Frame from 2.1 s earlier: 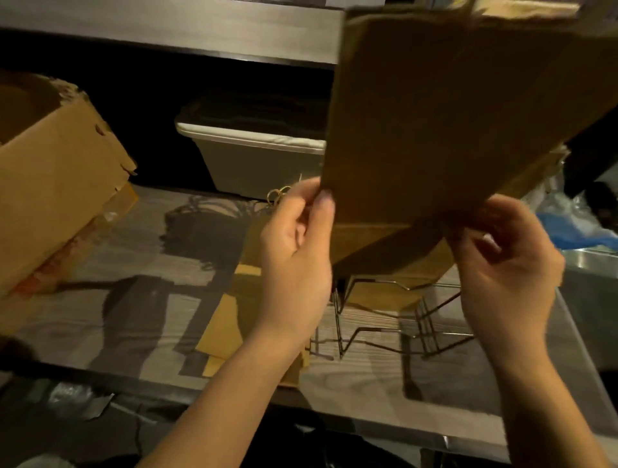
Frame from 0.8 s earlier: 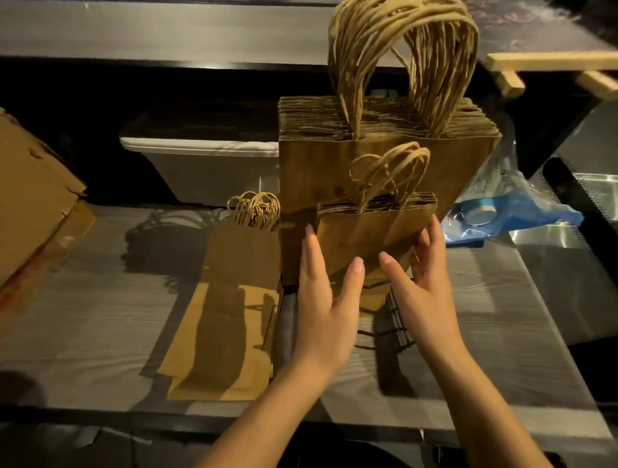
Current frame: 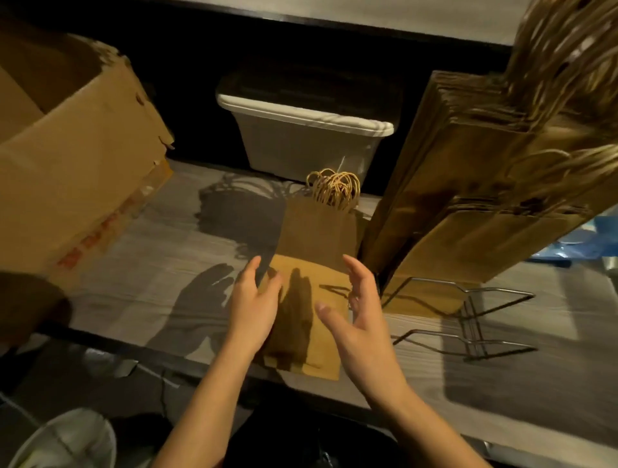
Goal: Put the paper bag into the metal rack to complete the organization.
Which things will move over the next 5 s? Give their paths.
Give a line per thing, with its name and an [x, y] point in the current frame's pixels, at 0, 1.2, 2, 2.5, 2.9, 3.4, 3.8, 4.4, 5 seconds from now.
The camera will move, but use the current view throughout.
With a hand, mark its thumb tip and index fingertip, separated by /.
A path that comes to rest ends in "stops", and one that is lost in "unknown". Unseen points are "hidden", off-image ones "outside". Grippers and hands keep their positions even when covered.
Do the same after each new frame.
small brown paper bag: [309, 275] [298, 250] [594, 174] [460, 249] [484, 261] [472, 259] stops
left hand: [278, 268]/[259, 250] [256, 248]/[262, 242] [500, 205]/[514, 182] [471, 257]/[422, 202] [489, 247]/[442, 185] [442, 258]/[415, 208] [323, 269]/[311, 237] [280, 289]/[262, 268] [274, 288]/[258, 272]
right hand: [311, 296]/[337, 250] [349, 291]/[365, 230] [585, 247]/outside [512, 257]/[567, 221] [517, 247]/[569, 198] [516, 277]/[573, 233] [409, 280]/[408, 255] [310, 314]/[332, 284] [301, 321]/[328, 289]

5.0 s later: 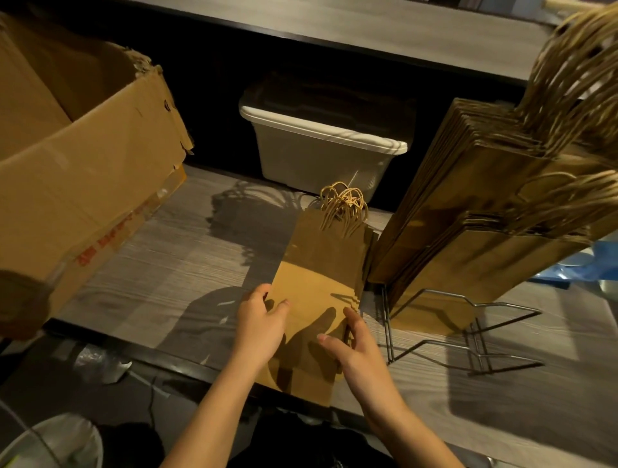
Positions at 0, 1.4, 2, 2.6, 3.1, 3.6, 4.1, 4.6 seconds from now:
small brown paper bags: [317, 294] [514, 144] [486, 255] [494, 281] [478, 283] stops
small brown paper bags: hidden [326, 286] [326, 286] [326, 286] [326, 286] [326, 286] [319, 281] [293, 282]
left hand: [286, 294]/[270, 278] [456, 168]/[488, 161] [459, 247]/[489, 255] [517, 270]/[488, 219] [434, 265]/[409, 225] [300, 277]/[286, 255] [296, 283]/[275, 266] [261, 273]/[249, 276]
right hand: [313, 328]/[339, 298] [574, 220]/outside [529, 277]/[574, 256] [528, 262]/[583, 230] [470, 300]/[563, 260] [338, 311]/[375, 258] [316, 313]/[345, 282] [322, 318]/[333, 278]

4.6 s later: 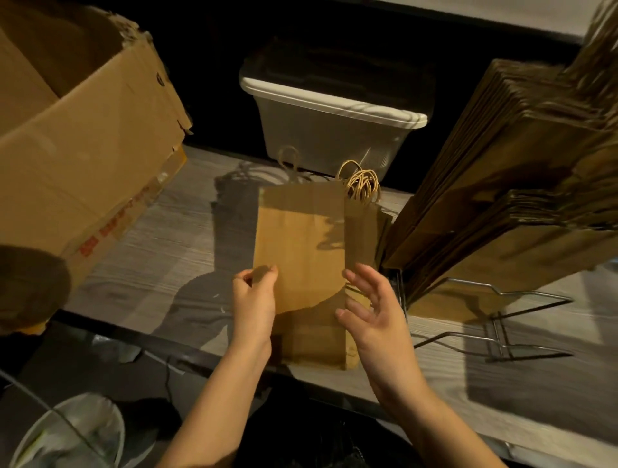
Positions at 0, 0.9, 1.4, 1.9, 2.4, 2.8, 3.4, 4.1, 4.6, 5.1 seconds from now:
small brown paper bags: [304, 270] [548, 131] [494, 252] [506, 270] stops
small brown paper bags: hidden [337, 277] [337, 277] [337, 277] [337, 277] [337, 277] [331, 268] [313, 270] [439, 197] outside
left hand: [271, 261]/[258, 264] [472, 204]/[500, 192] [490, 241]/[479, 215] [516, 248]/[490, 194] [405, 269]/[396, 227] [302, 265]/[290, 236] [302, 265]/[292, 244] [269, 258]/[262, 254] [355, 232]/[345, 206] [536, 199]/[572, 158]
right hand: [336, 309]/[349, 267] [567, 253]/[616, 218] [557, 275]/[587, 254] [545, 270]/outside [457, 321]/[505, 262] [339, 307]/[362, 253] [322, 305]/[357, 269] [347, 308]/[357, 265] [504, 269]/[536, 238] outside

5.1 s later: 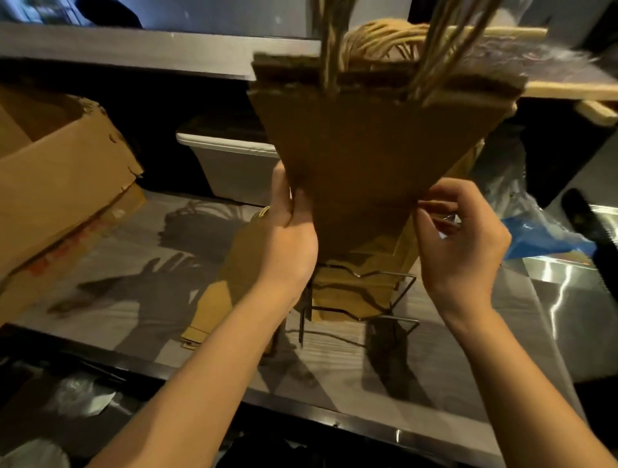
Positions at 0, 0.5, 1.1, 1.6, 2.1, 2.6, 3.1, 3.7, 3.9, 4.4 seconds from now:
small brown paper bags: [367, 174] [370, 244] [358, 260] stops
small brown paper bags: [232, 285] [232, 285] [232, 285] [232, 285] [232, 285] [198, 263] [183, 274] [178, 248] [198, 215] [313, 166]
left hand: [301, 180]/[297, 148] [323, 234]/[312, 216] [333, 219]/[314, 192] [304, 239]/[286, 215] [222, 274]/[210, 260] [212, 291]/[205, 277] [196, 301]/[190, 295] [175, 274]/[181, 271] [181, 252]/[170, 252] [263, 204]/[267, 234]
right hand: [415, 203]/[422, 184] [398, 252]/[417, 228] [378, 234]/[431, 189] [365, 253]/[411, 214] [234, 295]/[249, 256] [221, 316]/[259, 287] [219, 319]/[226, 268] [255, 300]/[236, 248] [285, 283]/[277, 235] [366, 251]/[382, 209]

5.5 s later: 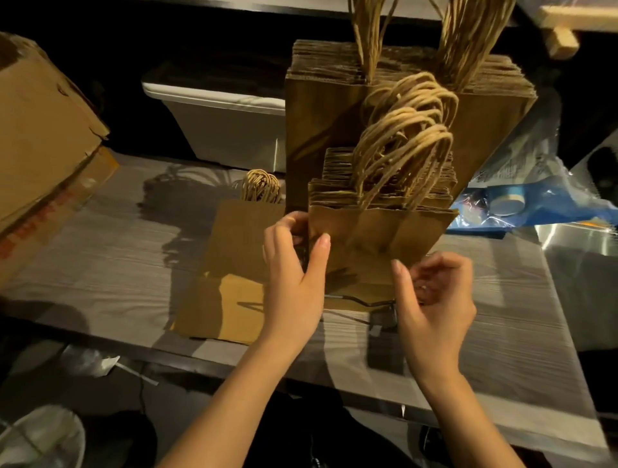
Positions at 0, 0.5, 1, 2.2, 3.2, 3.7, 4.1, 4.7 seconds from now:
small brown paper bags: [372, 251] [382, 262] [382, 262] hidden hidden hidden hidden hidden
small brown paper bags: [235, 270] [235, 270] [232, 268] [346, 156] [372, 251] [376, 266] stops
small brown paper bags: hidden hidden hidden [218, 262] [218, 262] [218, 262] [232, 267] [239, 273]
left hand: [329, 231]/[322, 218] [224, 253]/[215, 234] [208, 279]/[193, 267] [262, 221]/[284, 237] [322, 230]/[315, 201] [205, 234]/[209, 209] [209, 272]/[198, 256] [220, 298]/[202, 275]
right hand: [393, 260]/[424, 267] [232, 288]/[230, 258] [215, 308]/[257, 267] [366, 249]/[395, 205] [343, 268]/[436, 230] [226, 291]/[224, 241] [215, 300]/[259, 267] [220, 316]/[259, 284]

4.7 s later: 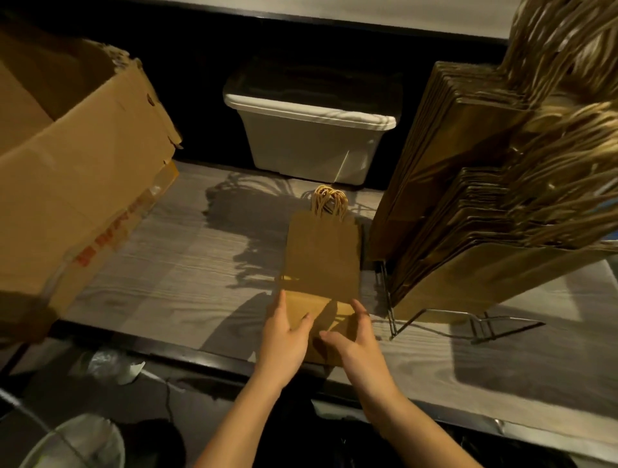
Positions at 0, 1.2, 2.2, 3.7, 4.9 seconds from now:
small brown paper bags: [321, 285] [538, 154] [502, 258] [503, 279] [503, 279]
small brown paper bags: hidden [424, 402] [424, 402] [340, 293] [603, 328]
left hand: [309, 310]/[283, 286] [465, 265]/[480, 239] [499, 271]/[474, 233] [310, 308]/[282, 295] [463, 358]/[378, 317]
right hand: [318, 329]/[345, 296] [576, 293]/outside [546, 276]/outside [344, 367]/[355, 306] [531, 364]/[611, 335]

